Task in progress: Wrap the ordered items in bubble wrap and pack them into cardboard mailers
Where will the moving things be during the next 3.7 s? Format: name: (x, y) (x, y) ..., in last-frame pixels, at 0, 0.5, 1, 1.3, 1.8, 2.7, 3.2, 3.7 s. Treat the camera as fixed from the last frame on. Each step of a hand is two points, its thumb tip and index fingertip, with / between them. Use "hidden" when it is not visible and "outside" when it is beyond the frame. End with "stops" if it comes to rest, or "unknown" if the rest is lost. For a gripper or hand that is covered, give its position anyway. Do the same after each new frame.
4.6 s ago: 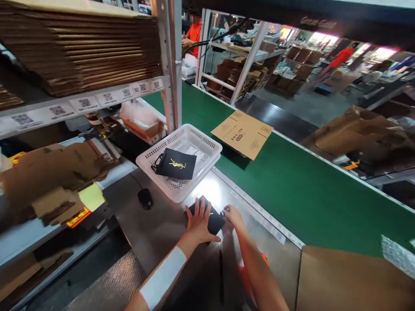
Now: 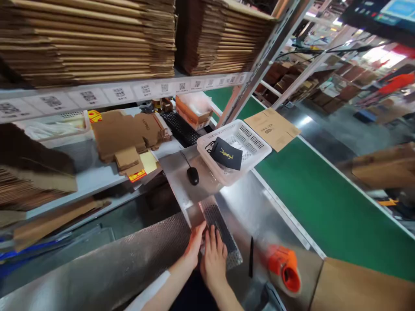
black box with gold logo: (217, 232) (202, 234) (224, 227) (234, 213) (219, 222) (229, 217) stops
bubble wrap sheet: (214, 229) (200, 238) (222, 229) (227, 217) (216, 223) (223, 217) (225, 219) (227, 219)
thin black knife: (251, 257) (251, 257) (251, 257) (251, 257) (251, 257) (252, 253) (255, 237) (199, 218)
left hand: (203, 224)/(205, 225) (191, 229)/(189, 228) (212, 222)/(210, 218) (205, 238)/(211, 227) (195, 242)/(201, 230) (196, 234)/(201, 220) (195, 230)/(199, 211) (192, 225)/(197, 206)
right hand: (205, 254)/(202, 233) (214, 236)/(216, 223) (228, 222)/(228, 217) (235, 217)/(244, 209) (214, 231)/(219, 216) (252, 248)/(255, 242) (244, 242)/(240, 236) (206, 225)/(201, 209)

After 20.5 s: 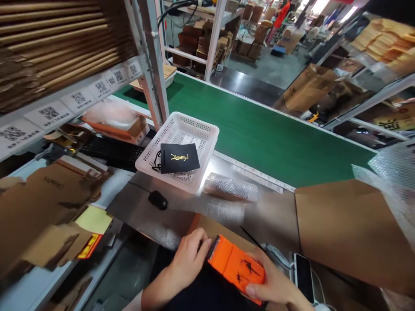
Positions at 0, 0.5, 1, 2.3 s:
orange tape dispenser: hidden (227, 257) (222, 250) (292, 301)
small brown cardboard mailer box: (217, 235) (206, 233) (211, 237) (216, 248)
left hand: (208, 236)/(202, 247) (179, 217)/(174, 225) (193, 221)/(188, 231) (195, 243)/(196, 224)

